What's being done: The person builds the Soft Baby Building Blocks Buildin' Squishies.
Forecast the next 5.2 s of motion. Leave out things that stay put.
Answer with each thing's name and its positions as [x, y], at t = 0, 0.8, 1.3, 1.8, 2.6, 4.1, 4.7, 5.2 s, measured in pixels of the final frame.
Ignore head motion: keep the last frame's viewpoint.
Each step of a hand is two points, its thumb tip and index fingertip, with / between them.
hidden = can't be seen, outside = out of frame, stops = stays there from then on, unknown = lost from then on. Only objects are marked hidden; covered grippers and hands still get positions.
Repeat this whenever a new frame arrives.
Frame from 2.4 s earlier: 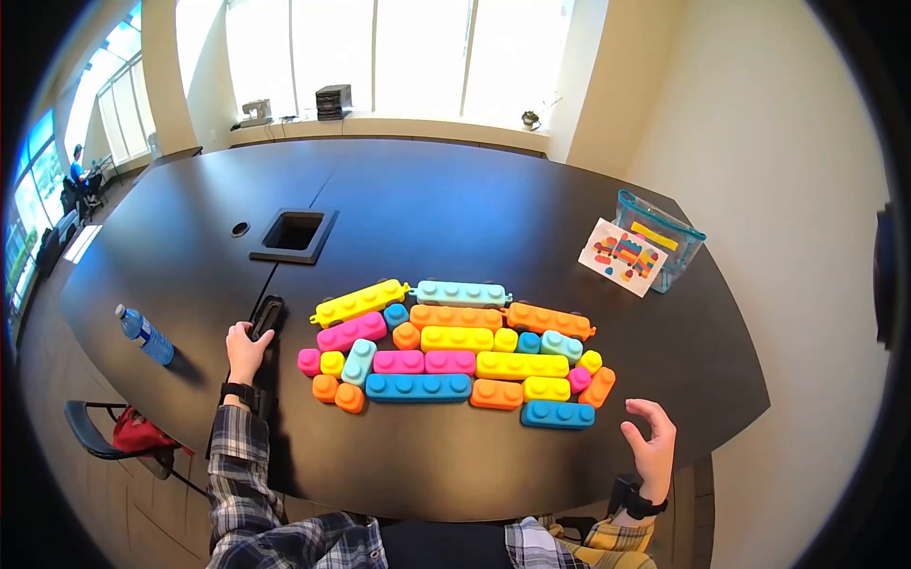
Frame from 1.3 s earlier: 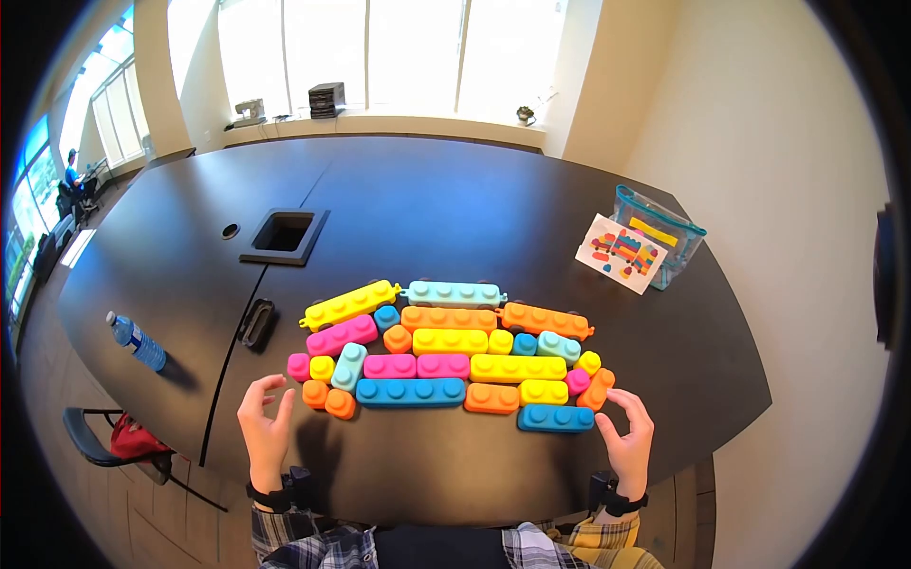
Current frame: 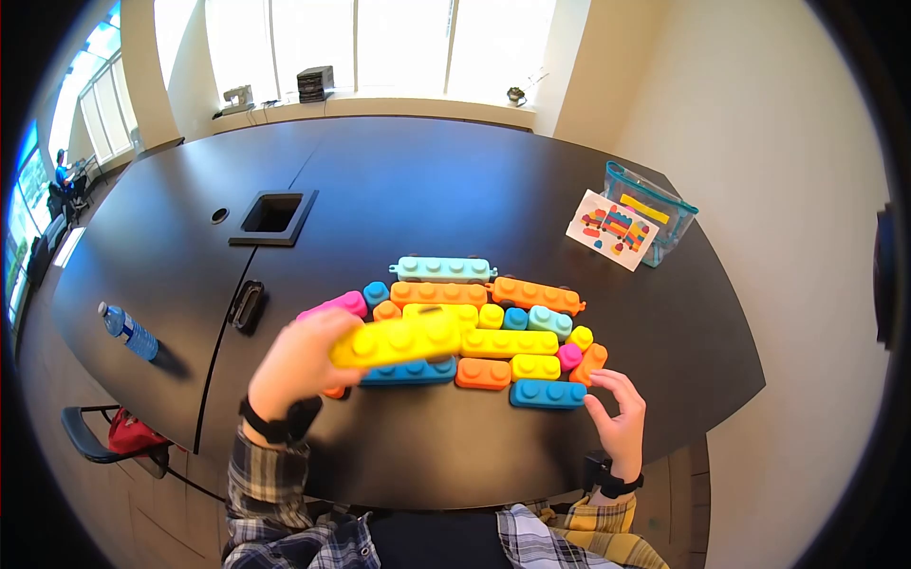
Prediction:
yellow wheeled train base: [397, 340] [453, 418] [450, 417] [449, 418] stops
pink one-stud block: [289, 346] [289, 346] [289, 346] [289, 346] [289, 346] [289, 346] [289, 346] [319, 352]
left hand: [361, 364]/[357, 324] [420, 430]/[419, 385] [406, 435]/[408, 397] [407, 437]/[408, 399] [404, 435]/[404, 398] [404, 437]/[407, 398] [288, 364]/[289, 327] [321, 367]/[315, 334]
right hand: [585, 393]/[594, 375] [500, 427]/[501, 401] [503, 421]/[502, 413] [503, 421]/[504, 416] [503, 419]/[504, 415] [502, 419]/[504, 414] [507, 432]/[503, 413] [501, 433]/[496, 416]

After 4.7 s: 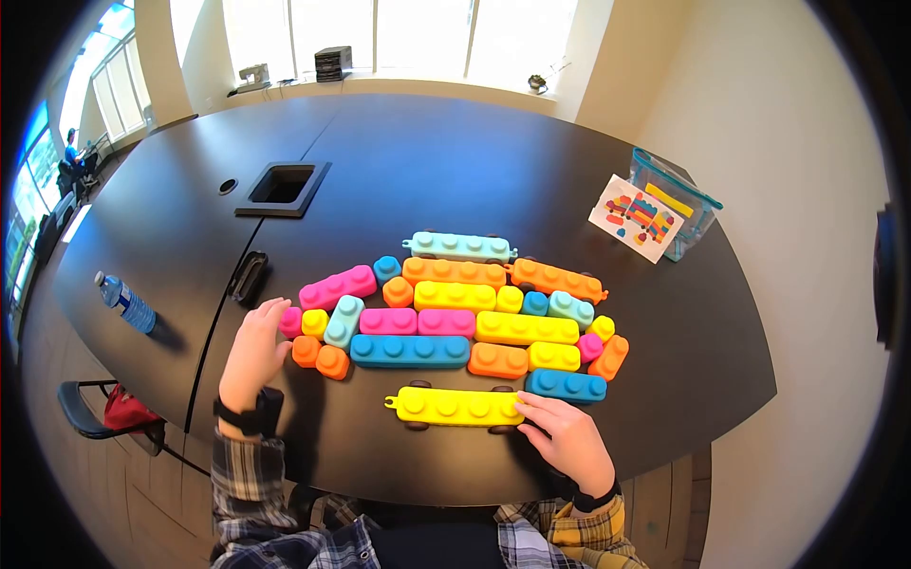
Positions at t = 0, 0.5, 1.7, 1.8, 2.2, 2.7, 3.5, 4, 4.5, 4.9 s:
pink one-stud block: [290, 321] [321, 328] [413, 400] stops
pink three-stud block: [337, 287] [337, 287] [337, 287] [337, 287] [337, 287] [341, 285] [438, 343] [490, 391] [478, 403] [476, 404]
left hand: [288, 341]/[291, 301] [322, 345]/[318, 308] [417, 410]/[419, 385] [417, 411]/[419, 386] [418, 410]/[418, 384] [321, 302]/[315, 278] [399, 343]/[403, 316] [414, 414]/[417, 370] [417, 411]/[418, 382] [416, 412]/[417, 382]
right hand: [521, 426]/[519, 405] [515, 426]/[511, 407] [512, 425]/[510, 407] [513, 425]/[511, 407] [514, 426]/[512, 407] [515, 426]/[515, 402] [505, 392]/[516, 337] [510, 413]/[513, 367] [492, 420]/[494, 385] [489, 417]/[487, 385]

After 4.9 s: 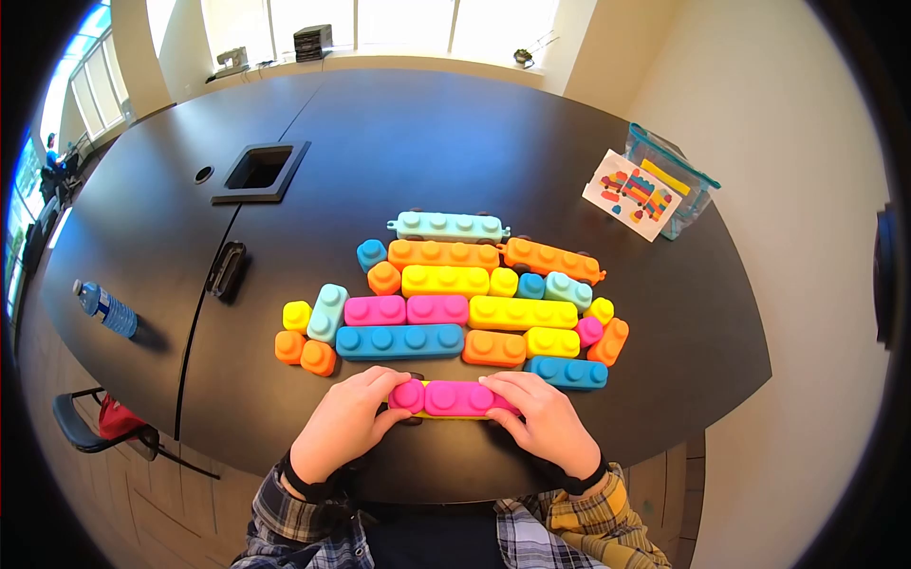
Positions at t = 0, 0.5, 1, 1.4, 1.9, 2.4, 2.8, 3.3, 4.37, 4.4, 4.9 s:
yellow one-stud block: [296, 316] [296, 316] [296, 316] [297, 316] [377, 360] [431, 390] stops
left hand: [410, 410]/[409, 378] [413, 409]/[411, 376] [395, 401]/[398, 365] [291, 322]/[288, 299] [372, 376]/[366, 341] [432, 401]/[433, 371] [439, 406]/[439, 380] [438, 409]/[437, 376] [396, 410]/[397, 378] stops
right hand: [487, 411]/[485, 377] [516, 405]/[520, 379] [514, 401]/[518, 378] [511, 402]/[514, 379] [503, 403]/[505, 380] [501, 404]/[502, 381] [501, 403]/[503, 380] [502, 404]/[505, 382] [588, 304]/[595, 279] [588, 300]/[594, 278] [590, 284]/[602, 271]

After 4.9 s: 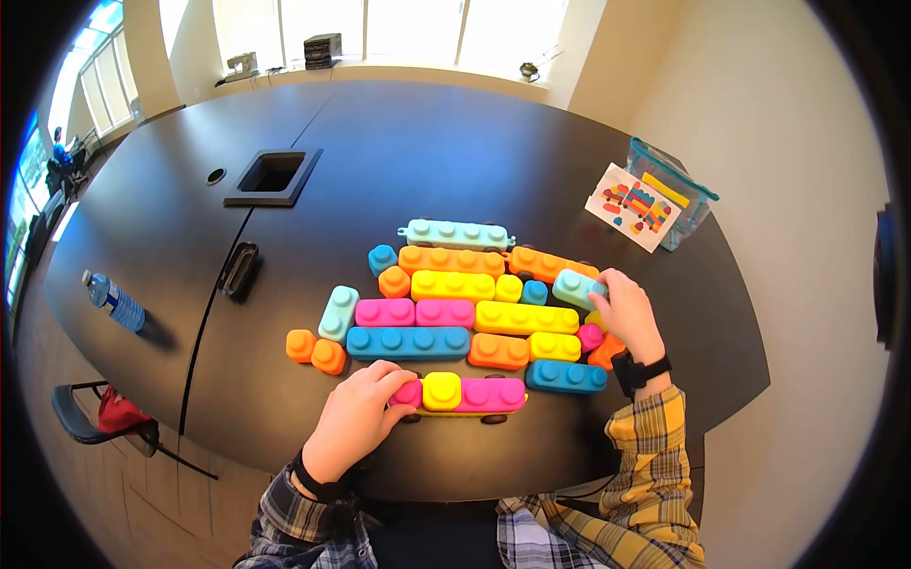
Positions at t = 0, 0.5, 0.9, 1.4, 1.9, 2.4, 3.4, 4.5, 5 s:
pink one-stud block: [407, 394] [408, 394] [409, 394] [417, 400] [414, 395] [408, 391] [395, 384] stops
light blue two-stud block: [579, 289] [502, 386] [506, 389] [502, 388] [501, 391] [497, 384] stops
orange one-stud block: [300, 344] [300, 344] [300, 344] [300, 344] [300, 344] [300, 344] [342, 332] [472, 379] [469, 379]
right hand: [591, 291]/[602, 279] [523, 397]/[529, 370] [527, 397]/[531, 369] [506, 402]/[501, 371] [504, 406]/[509, 360] [517, 395]/[520, 360] [509, 398]/[513, 361] stops

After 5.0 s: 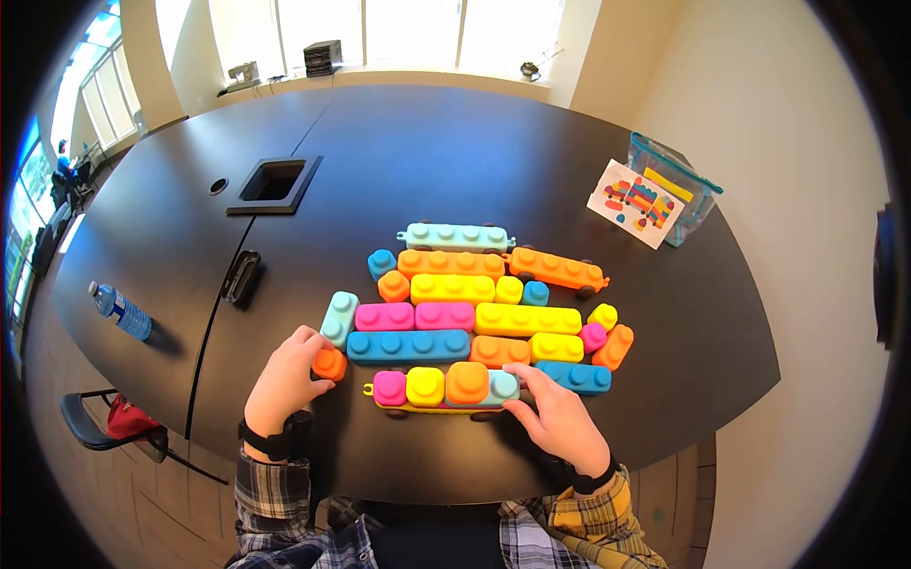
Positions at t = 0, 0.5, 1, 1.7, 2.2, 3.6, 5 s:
yellow wheeled train base: [440, 410] [439, 412] [451, 410] [448, 411] [448, 411] [354, 262] [347, 272]
pink one-stud block: [390, 387] [303, 276] stops
yellow one-stud block: [424, 385] [423, 389] [427, 386] [424, 387] [427, 387] [323, 247] [322, 251]
light blue two-stud block: [490, 388] [491, 390] [490, 394] [483, 406] [486, 404] [363, 239] [363, 241]
orange one-stud block: [467, 383] [465, 383] [466, 382] [465, 382] [469, 382] [345, 222] [343, 223]
orange one-stud block: [329, 364] [413, 349] [520, 364] [507, 382] [511, 381] [370, 209] [369, 210]
light blue wheeled train base: [455, 236] [455, 236] [455, 236] [455, 236] [455, 236] [455, 236] [476, 219]
left hand: [327, 378]/[325, 348] [408, 366]/[405, 322] [444, 414]/[450, 342] [419, 406]/[431, 360] [421, 406]/[429, 355] [332, 273]/[316, 244] [348, 363]/[336, 323]
right hand: [504, 401]/[508, 364] [498, 398]/[510, 338] [520, 387]/[529, 337] [503, 407]/[510, 360] [499, 403]/[505, 347] [532, 404]/[537, 367] [510, 241]/[503, 212]

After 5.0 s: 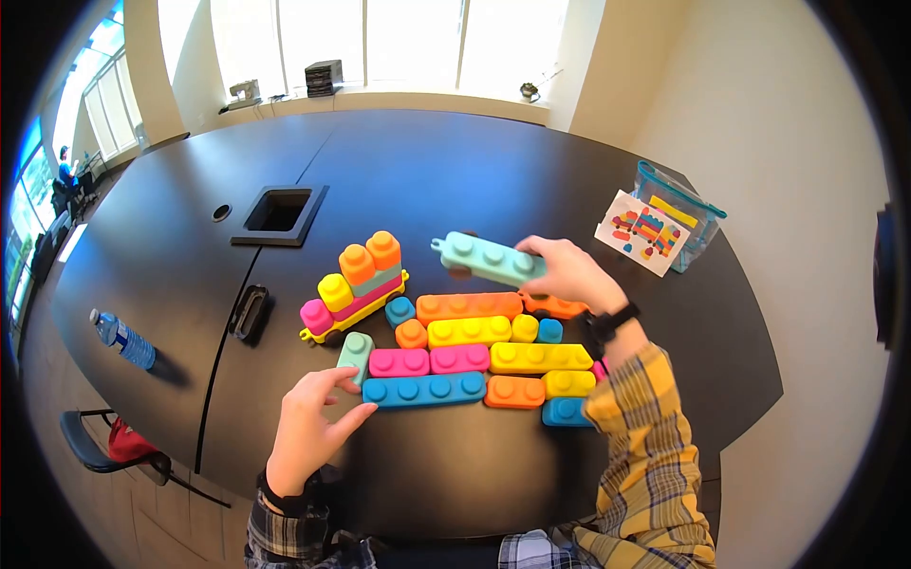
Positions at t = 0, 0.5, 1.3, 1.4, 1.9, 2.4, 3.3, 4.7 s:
light blue wheeled train base: [492, 259] [475, 437] [483, 432] [483, 431] [486, 433] [484, 433] [487, 446] [484, 445]
orange four-stud block: [470, 306] [470, 306] [470, 306] [470, 306] [470, 306] [470, 305] [489, 424] [486, 427]
left hand: [368, 407]/[355, 367] [429, 464]/[433, 410] [434, 455]/[440, 420] [434, 453]/[440, 420] [434, 454]/[441, 419] [435, 453]/[440, 416] [431, 431]/[417, 386] unknown
right hand: [526, 280]/[518, 251] [511, 453]/[502, 416] [535, 435]/[538, 419] [534, 434]/[539, 424] [538, 411]/[548, 400] [509, 298]/[511, 291] [548, 425]/[550, 401] [537, 432]/[539, 408]

